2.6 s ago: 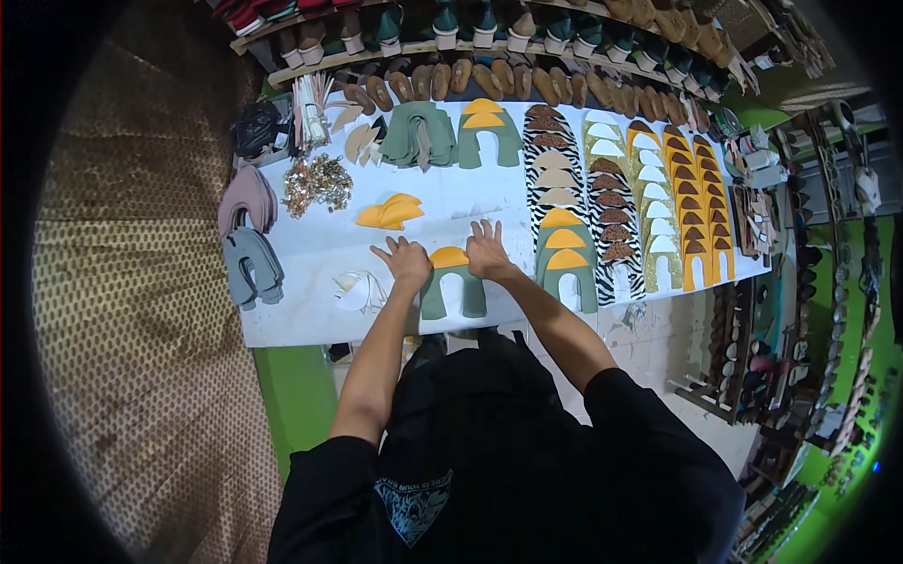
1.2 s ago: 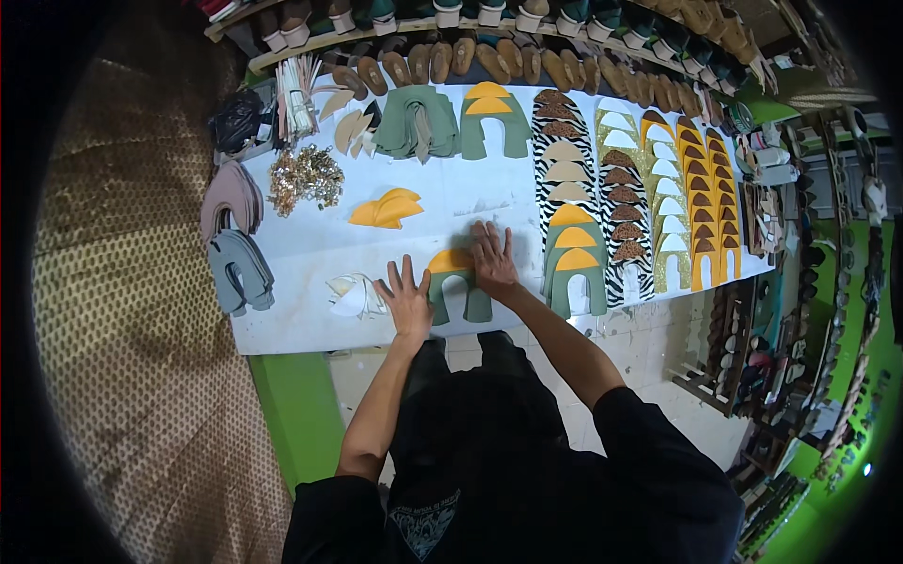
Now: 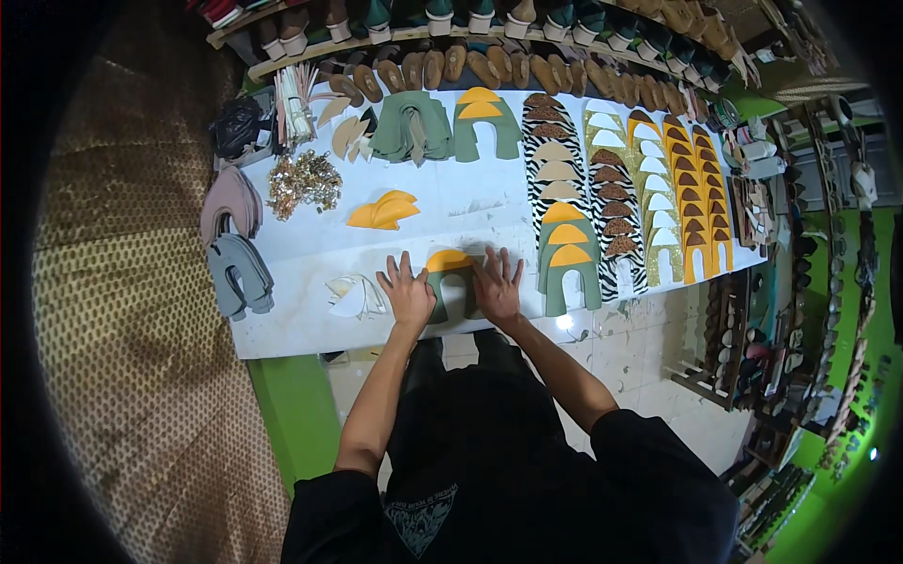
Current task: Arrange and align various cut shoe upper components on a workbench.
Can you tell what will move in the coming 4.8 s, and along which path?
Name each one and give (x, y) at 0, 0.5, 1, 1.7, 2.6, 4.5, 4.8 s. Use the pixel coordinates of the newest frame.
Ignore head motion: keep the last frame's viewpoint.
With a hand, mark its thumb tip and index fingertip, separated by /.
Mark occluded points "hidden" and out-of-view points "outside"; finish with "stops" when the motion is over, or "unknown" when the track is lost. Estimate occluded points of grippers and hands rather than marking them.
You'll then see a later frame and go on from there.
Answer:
green U-shaped shoe upper with yellow toe cap: (451, 271) (452, 270) (453, 273) (470, 251) (486, 139) (484, 124) (476, 134)
left hand: (424, 287)/(426, 272) (427, 284)/(426, 272) (426, 279)/(424, 268) (442, 248)/(439, 248) (458, 145)/(456, 142) (477, 142)/(471, 135) (443, 141)/(441, 136)
right hand: (477, 280)/(475, 262) (474, 269)/(479, 265) (482, 271)/(484, 270) (503, 252)/(504, 251) (508, 138)/(513, 139) (498, 125)/(499, 113) (456, 117)/(456, 106)

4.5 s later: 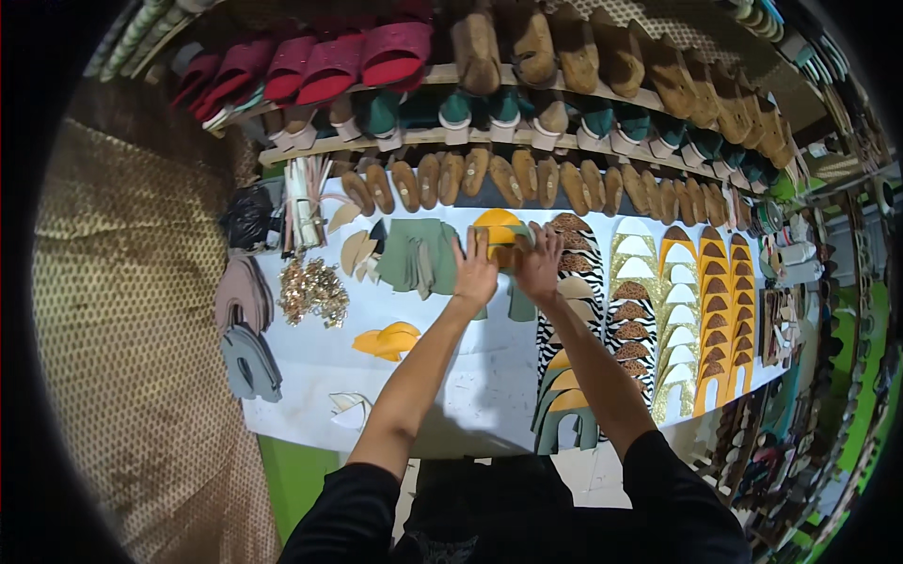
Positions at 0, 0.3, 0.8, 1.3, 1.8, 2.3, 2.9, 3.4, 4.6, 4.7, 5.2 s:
green U-shaped shoe upper with yellow toe cap: (501, 251) (489, 267) (498, 271) stops
green U-shaped shoe upper: (419, 238) (419, 238) (419, 238) (422, 244) (383, 285) (394, 318) (505, 332) (496, 344) (396, 436) (394, 437) (395, 453)
left hand: (493, 264)/(488, 254) (452, 274)/(451, 268) (368, 279)/(369, 266) (413, 263)/(415, 257) (355, 280)/(352, 261) (397, 328)/(395, 303) (509, 361)/(498, 320) (488, 362)/(476, 333) (360, 426)/(356, 418) (360, 424)/(356, 417) (422, 468)/(402, 455)
right hand: (517, 249)/(519, 235) (472, 237)/(473, 224) (445, 229)/(447, 224) (431, 270)/(432, 257) (405, 307)/(418, 293) (416, 344)/(435, 322) (547, 353)/(561, 326) (549, 362)/(565, 342) (428, 445)/(441, 440) (428, 448)/(440, 442) (420, 468)/(415, 458)

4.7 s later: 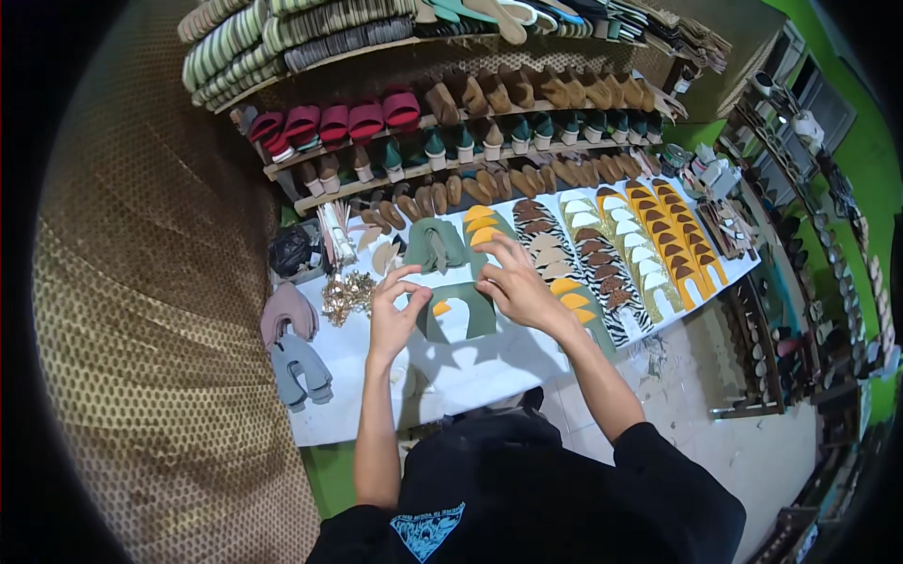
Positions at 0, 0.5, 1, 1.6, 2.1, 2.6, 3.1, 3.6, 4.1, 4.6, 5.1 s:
green U-shaped shoe upper: (456, 295) (457, 322) (485, 305) (490, 301) (485, 311) (463, 333) (434, 323) (430, 340) (452, 344) (477, 387) (475, 366)
left hand: (430, 295)/(425, 295) (480, 331)/(463, 328) (484, 321)/(474, 314) (492, 312)/(483, 309) (473, 316)/(470, 309) (460, 328)/(456, 317) (419, 328)/(413, 318) (439, 351)/(434, 335) (433, 349)/(429, 344) (459, 386)/(459, 386) (452, 369)/(450, 361)
right hand: (481, 287)/(487, 284) (479, 329)/(473, 314) (521, 305)/(528, 298) (515, 301)/(514, 295) (500, 302)/(498, 294) (474, 327)/(466, 317) (464, 335)/(469, 325) (445, 344)/(447, 337) (487, 345)/(480, 339) (504, 384)/(504, 380) (494, 362)/(491, 358)

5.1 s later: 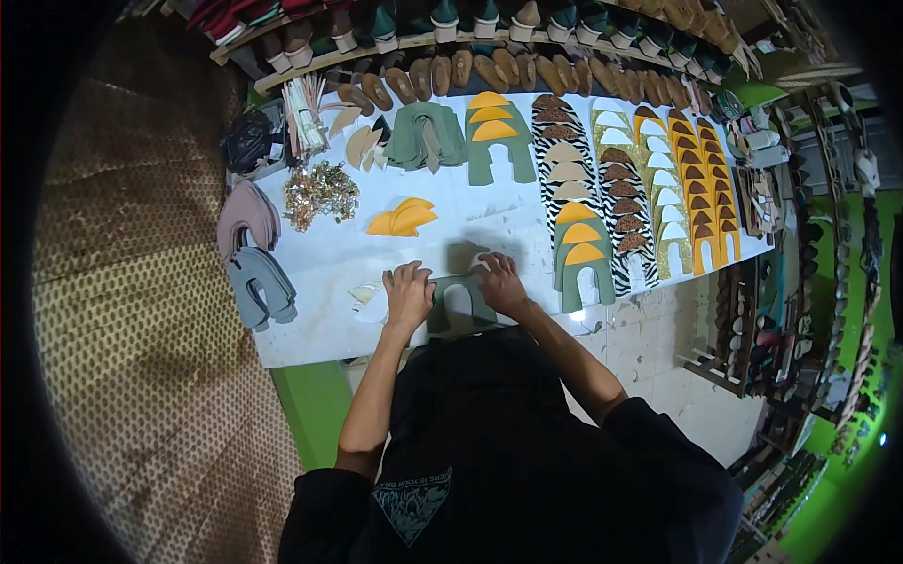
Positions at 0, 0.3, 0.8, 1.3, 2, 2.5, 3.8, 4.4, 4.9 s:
yellow half-moon toe piece: (413, 216) (413, 216) (413, 216) (410, 215) (418, 282) (455, 277) (512, 264) (462, 269) (451, 261)
left hand: (430, 288)/(429, 278) (431, 302)/(432, 284) (395, 294)/(390, 293) (366, 313)/(361, 306) (408, 284)/(404, 277) (445, 279)/(442, 278) (469, 279)/(469, 281) (446, 287)/(442, 280) (434, 265)/(427, 263)
right hand: (480, 283)/(476, 277) (486, 293)/(477, 275) (449, 252)/(452, 251) (433, 220)/(428, 206) (442, 276)/(441, 273) (484, 272)/(479, 261) (527, 232)/(529, 228) (479, 261)/(475, 257) (465, 267)/(467, 261)

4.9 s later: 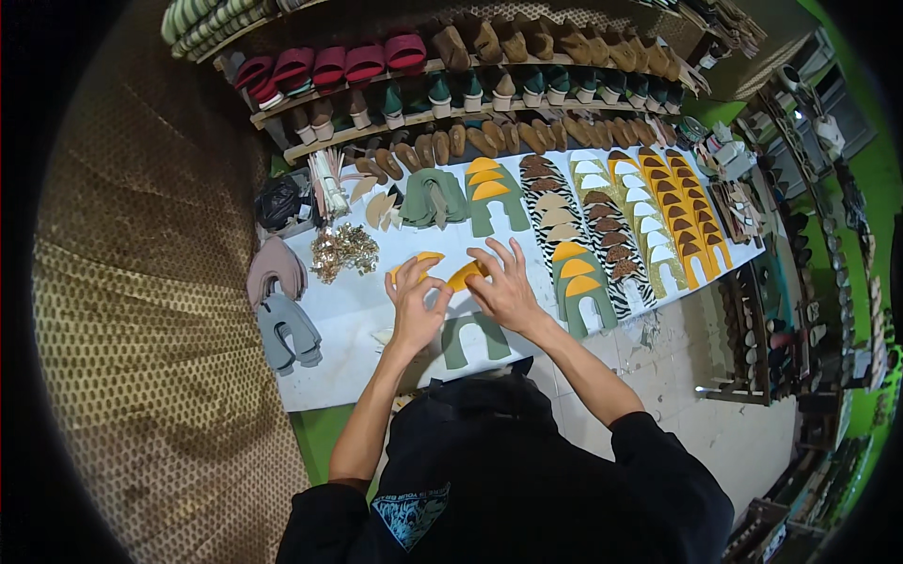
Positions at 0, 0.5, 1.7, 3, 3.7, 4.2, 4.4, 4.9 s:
yellow half-moon toe piece: (464, 276) (473, 286) (481, 291) stops
left hand: (450, 292)/(444, 291) (460, 293)/(458, 289) (471, 299)/(474, 294) (465, 291)/(463, 294) (468, 298)/(465, 298) stops
right hand: (476, 291)/(478, 284) (492, 284)/(497, 279) (498, 296)/(495, 291) (498, 287)/(499, 283) (486, 299)/(485, 292) (490, 299)/(491, 294) (490, 298)/(493, 293) (500, 299)/(495, 294)

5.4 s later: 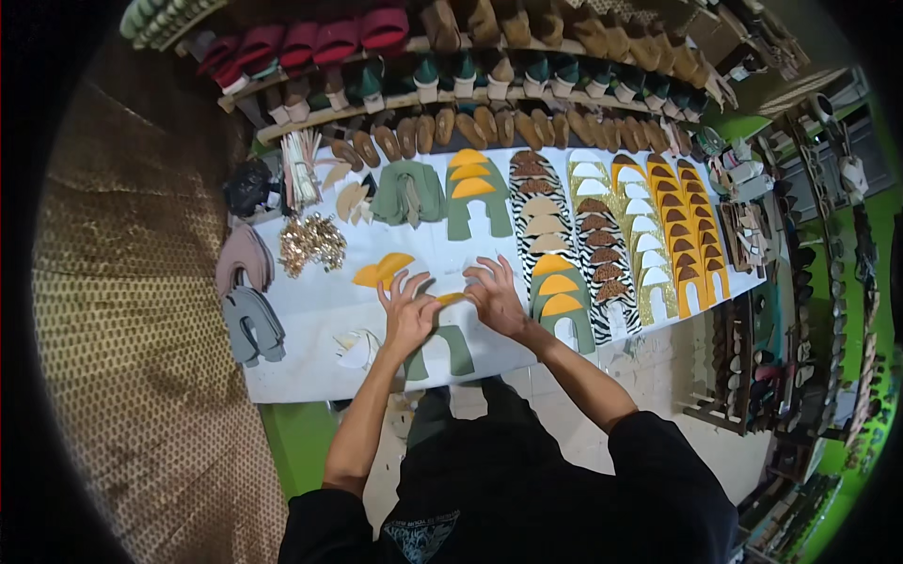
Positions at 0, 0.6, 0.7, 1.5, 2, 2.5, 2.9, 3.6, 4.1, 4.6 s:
yellow half-moon toe piece: (450, 298) (413, 316) (409, 315) (416, 356) (458, 404) (463, 402) (447, 366) (435, 319) stops
left hand: (439, 306)/(434, 306) (408, 319)/(408, 315) (406, 319)/(405, 315) (394, 363)/(394, 359) (436, 409)/(433, 406) (437, 409)/(434, 407) (421, 376)/(422, 374) (411, 330)/(413, 327) stops
right hand: (472, 296)/(471, 296) (422, 316)/(423, 311) (419, 316)/(421, 312) (441, 361)/(445, 357) (484, 405)/(485, 402) (484, 400)/(491, 399) (469, 366)/(474, 360) (453, 319)/(459, 314) (458, 323)/(464, 321) (463, 320)/(467, 310)

